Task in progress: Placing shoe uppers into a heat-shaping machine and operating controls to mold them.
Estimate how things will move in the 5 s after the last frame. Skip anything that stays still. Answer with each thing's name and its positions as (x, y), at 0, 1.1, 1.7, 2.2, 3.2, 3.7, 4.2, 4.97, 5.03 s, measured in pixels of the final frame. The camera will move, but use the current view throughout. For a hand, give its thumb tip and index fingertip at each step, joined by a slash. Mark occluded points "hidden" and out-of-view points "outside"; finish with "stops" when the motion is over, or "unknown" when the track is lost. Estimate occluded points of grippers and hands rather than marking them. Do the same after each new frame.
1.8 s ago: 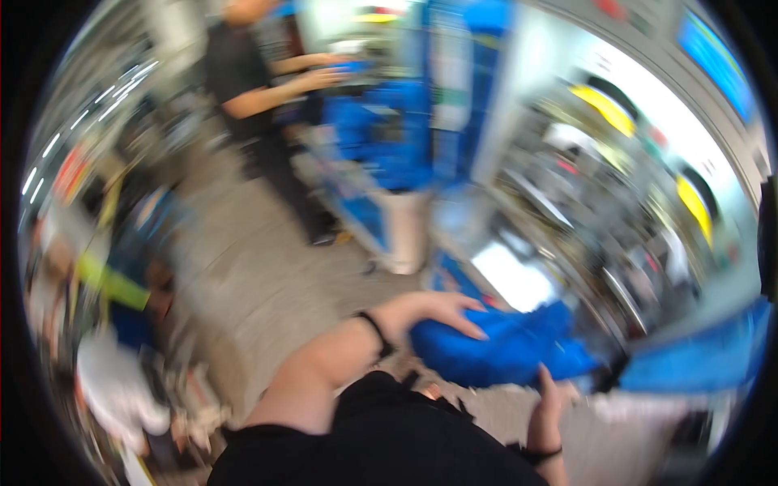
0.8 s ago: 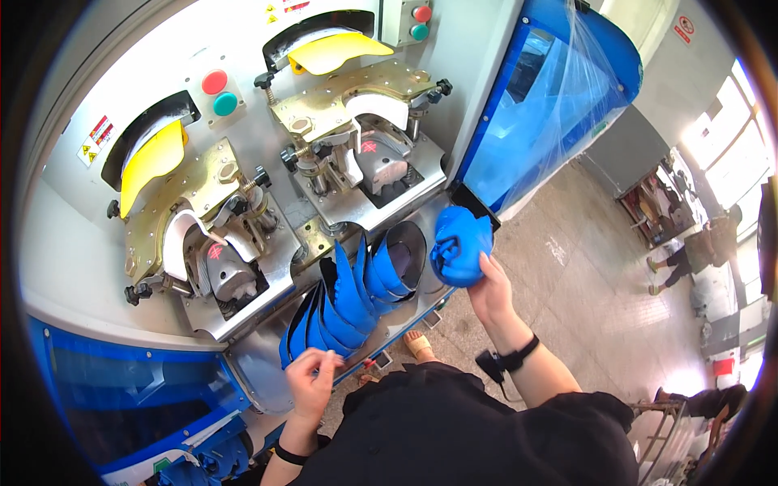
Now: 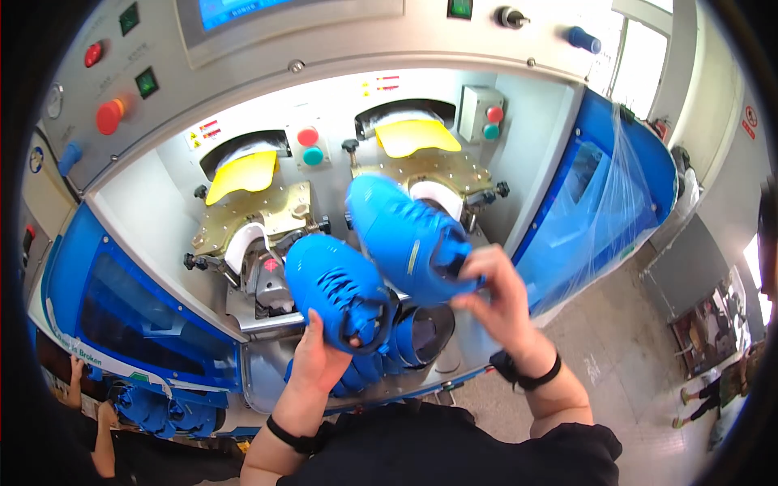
stack of blue shoe uppers: (387, 352) (387, 352) (387, 352) (387, 352) (387, 352) (387, 352) (387, 352) (364, 347) (366, 347)
blue laced shoe upper: (411, 239) (391, 131) stops
blue laced shoe upper: (338, 292) (273, 309) (239, 164) (237, 171) stops
blue laced shoe upper: hidden hidden hidden hidden (396, 341) (276, 372) (324, 371) hidden hidden
left hand: (308, 308)/(344, 295) (261, 339)/(264, 313) (210, 388)/(217, 367) (293, 383)/(266, 347) (341, 393)/(343, 381) (254, 382)/(275, 367) (288, 361)/(318, 360) (336, 388)/(318, 340) (339, 389)/(322, 341)
right hand: (447, 303)/(464, 275) (326, 372)/(309, 348) (237, 184)/(240, 162) (303, 216)/(304, 197) (417, 380)/(406, 359) (351, 382)/(344, 371) (365, 390)/(363, 366) (400, 336)/(420, 337) (390, 335)/(407, 340)

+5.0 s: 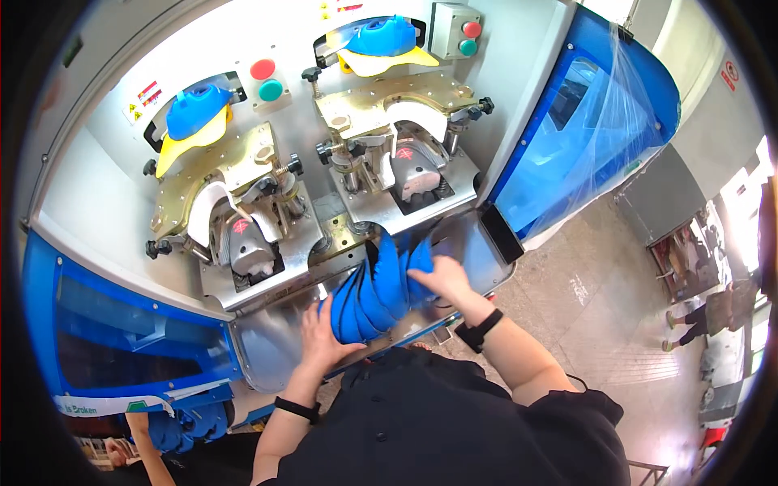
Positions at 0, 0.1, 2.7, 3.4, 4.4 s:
right hand: (418, 270)/(437, 268) (406, 272)/(422, 274) (589, 445)/(586, 436) (418, 323)/(411, 320) (463, 283)/(453, 277)

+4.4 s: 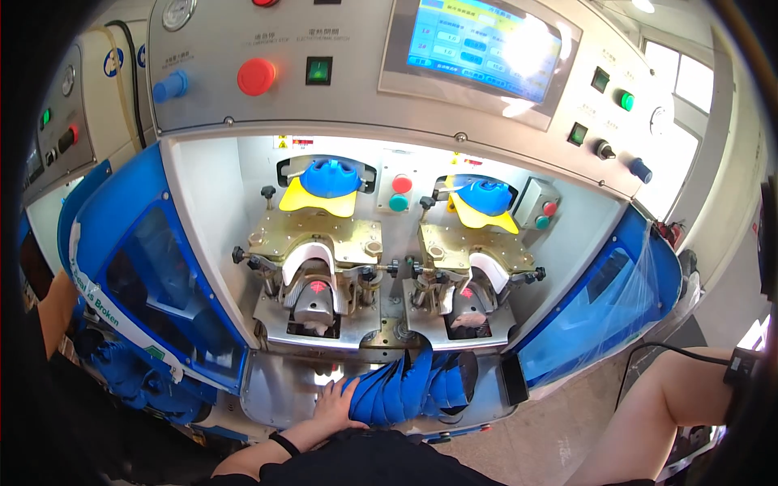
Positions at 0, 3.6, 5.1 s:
blue laced shoe upper: (329, 179) (329, 179) (310, 258)
left hand: (367, 427)/(357, 378) (364, 427)/(356, 378) (288, 358)/(308, 341)

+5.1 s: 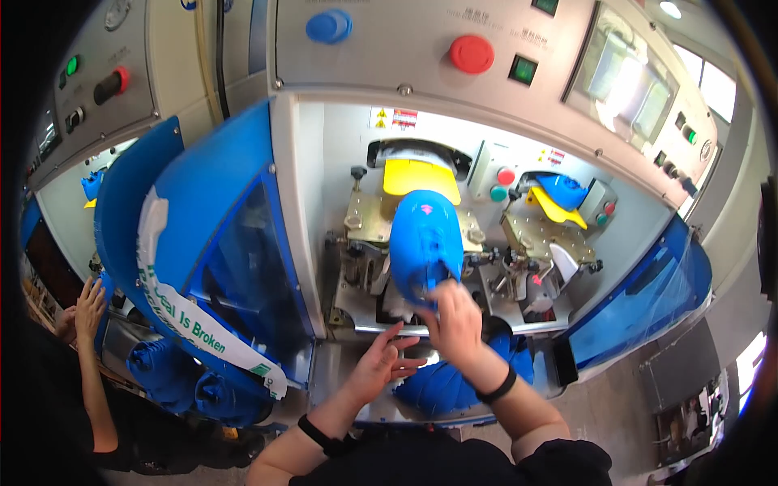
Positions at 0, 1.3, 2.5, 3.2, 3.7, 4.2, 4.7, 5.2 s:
blue laced shoe upper: (559, 190) (559, 190) (559, 190) (559, 190) (559, 190) (559, 190) (563, 193) (561, 301)
blue laced shoe upper: (425, 245) (403, 298) (403, 306) stops
blue laced shoe upper: hidden hidden (514, 364) (463, 320) (429, 167) (424, 162) stops
left hand: (394, 349)/(403, 329) (388, 333)/(398, 333) (420, 375)/(426, 388) (467, 340)/(472, 322) (390, 366)/(407, 343) (387, 366)/(404, 353) (441, 380)/(454, 372) (515, 364)/(514, 359)
right hand: (421, 309)/(432, 297) (388, 331)/(396, 304) (524, 367)/(531, 363) (522, 386)/(540, 358) (446, 187)/(457, 169) (471, 238)/(473, 223) (572, 196)/(579, 187) (550, 349)/(559, 342)

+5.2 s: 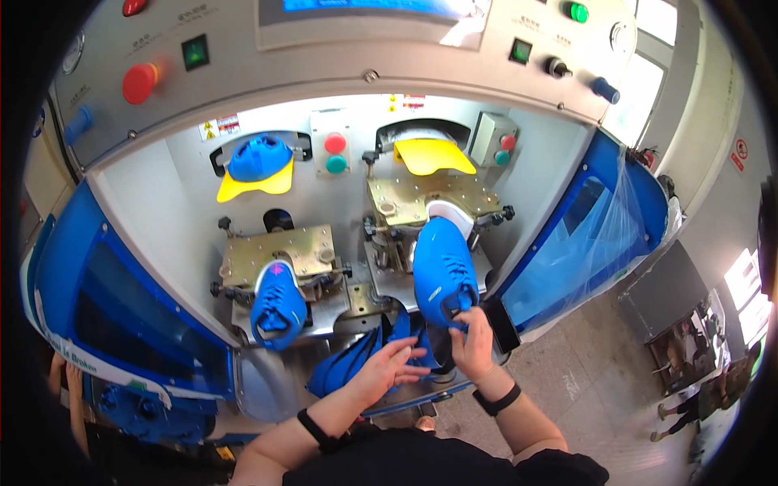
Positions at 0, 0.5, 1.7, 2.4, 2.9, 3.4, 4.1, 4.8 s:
stack of blue shoe uppers: (365, 358) (365, 358) (365, 358) (365, 358) (374, 359) (400, 363) stops
blue laced shoe upper: hidden hidden hidden hidden (422, 345) (439, 326) (443, 158) (428, 138)
left hand: (407, 350)/(416, 341) (435, 296)/(440, 299) (432, 296)/(437, 311) (434, 318)/(424, 319) (412, 379)/(413, 367) (427, 343)/(439, 322) (346, 331)/(364, 318) (306, 375)/(318, 365)
right hand: (450, 328)/(457, 318) (454, 297)/(458, 276) (432, 288)/(430, 268) (436, 284)/(431, 268) (429, 358)/(434, 358) (509, 339)/(481, 340) (457, 173)/(471, 160) (482, 185)/(482, 170)

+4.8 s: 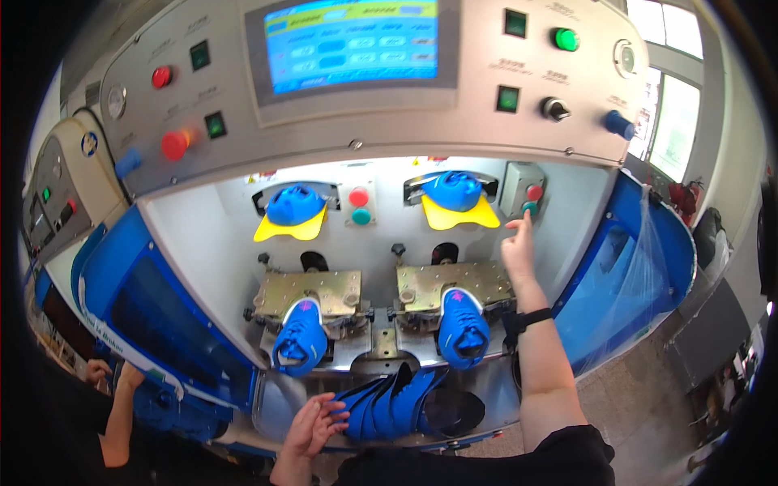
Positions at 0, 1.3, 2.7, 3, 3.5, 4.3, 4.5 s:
stack of blue shoe uppers: (395, 405) (392, 402) (412, 400) (417, 406) (404, 408) stops
left hand: (314, 402)/(329, 396) (349, 430)/(340, 406) (364, 432)/(355, 388) (373, 438)/(374, 396) (327, 385)/(330, 383) (295, 360)/(304, 363) (296, 360)/(304, 363)
right hand: (510, 237)/(510, 222) (365, 439)/(349, 402) (464, 417)/(466, 410) (450, 429)/(447, 419) (450, 407)/(453, 401) (311, 389)/(311, 373) (311, 389)/(310, 372)

